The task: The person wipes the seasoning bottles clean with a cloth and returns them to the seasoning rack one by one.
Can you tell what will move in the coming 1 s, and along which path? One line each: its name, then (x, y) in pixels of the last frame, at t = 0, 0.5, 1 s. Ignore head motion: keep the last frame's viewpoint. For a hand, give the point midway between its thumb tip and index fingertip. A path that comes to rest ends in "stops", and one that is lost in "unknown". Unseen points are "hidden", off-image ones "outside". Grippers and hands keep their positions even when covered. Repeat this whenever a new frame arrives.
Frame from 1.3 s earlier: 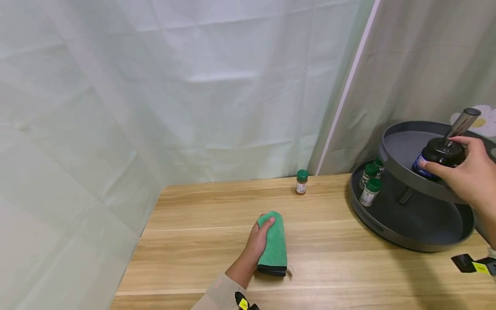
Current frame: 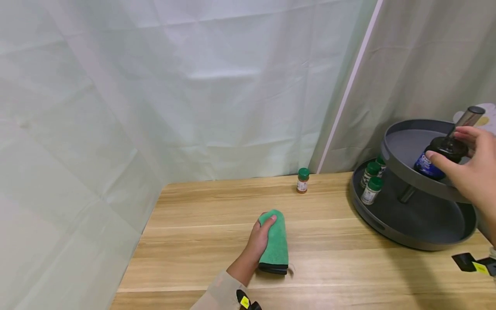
right hand: (442, 138) (446, 130) (419, 143)

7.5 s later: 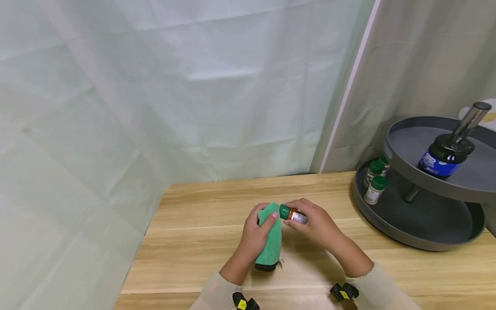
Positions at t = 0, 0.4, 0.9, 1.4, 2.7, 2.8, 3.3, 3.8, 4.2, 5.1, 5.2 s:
green cloth with black trim: (270, 238) (271, 238) (269, 239) (266, 237) (268, 238) (267, 237) (265, 235) (270, 238) (275, 241) (287, 249) (287, 250)
green-capped bottle of red spice: (294, 215) (293, 218) (291, 223) (291, 218) (292, 219) (291, 221) (289, 217) (287, 224) (290, 222) (300, 211) (299, 211)
left hand: (269, 210) (270, 211) (268, 211) (263, 208) (268, 210) (267, 210) (260, 206) (264, 206) (270, 210) (289, 225) (287, 222)
right hand: (276, 215) (275, 220) (275, 224) (272, 219) (274, 220) (273, 221) (271, 217) (274, 213) (278, 210) (294, 199) (293, 200)

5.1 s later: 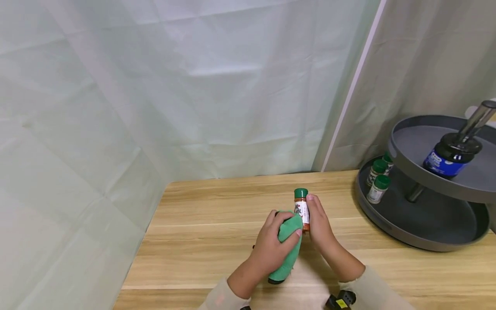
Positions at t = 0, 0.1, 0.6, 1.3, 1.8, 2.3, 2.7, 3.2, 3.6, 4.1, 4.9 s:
green cloth with black trim: (289, 248) (289, 249) (276, 236) (288, 247) (281, 242) (279, 240) (288, 247) (283, 243) (277, 238) (286, 246) (276, 237)
green-capped bottle of red spice: (302, 210) (301, 210) (290, 220) (300, 212) (293, 217) (292, 218) (298, 214) (294, 217) (290, 219) (299, 214) (290, 219)
left hand: (291, 224) (289, 221) (270, 206) (287, 220) (278, 213) (275, 210) (288, 221) (279, 214) (273, 209) (287, 221) (271, 208)
right hand: (296, 198) (295, 199) (282, 209) (293, 202) (283, 207) (281, 206) (292, 203) (284, 205) (280, 207) (290, 202) (279, 208)

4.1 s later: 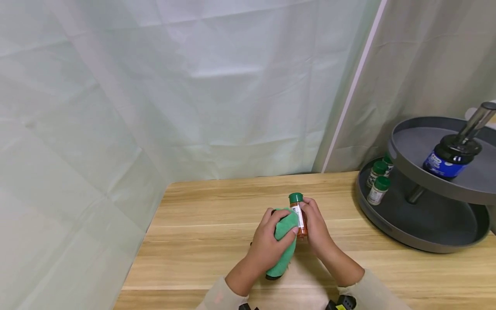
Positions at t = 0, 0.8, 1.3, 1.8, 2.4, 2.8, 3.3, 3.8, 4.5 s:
green cloth with black trim: (287, 246) (277, 238) (287, 246) (282, 242) (285, 244) (288, 248) (278, 239) (286, 244) (281, 241)
green-capped bottle of red spice: (299, 215) (290, 220) (298, 216) (293, 217) (296, 217) (300, 213) (291, 219) stops
left hand: (287, 221) (272, 209) (286, 219) (279, 214) (282, 216) (288, 222) (273, 211) (283, 217) (278, 214)
right hand: (290, 202) (279, 208) (289, 204) (284, 206) (285, 206) (293, 202) (281, 207) (286, 204) (285, 205)

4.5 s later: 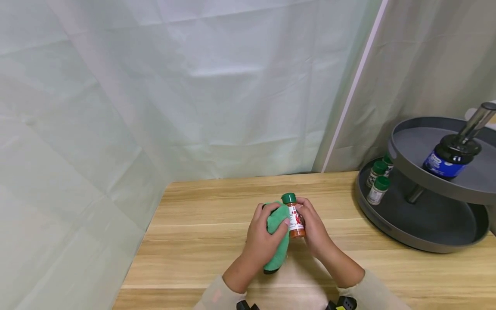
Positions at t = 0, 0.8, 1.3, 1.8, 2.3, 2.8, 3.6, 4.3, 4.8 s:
green-capped bottle of red spice: (294, 215) (299, 213) (295, 215) (294, 220) (302, 213) (295, 218) (303, 211) (310, 200) (306, 201)
left hand: (278, 213) (287, 221) (280, 214) (276, 210) (288, 222) (277, 211) (286, 220) (282, 215) (278, 212)
right hand: (285, 204) (291, 201) (285, 204) (279, 208) (295, 199) (284, 205) (292, 198) (302, 190) (297, 191)

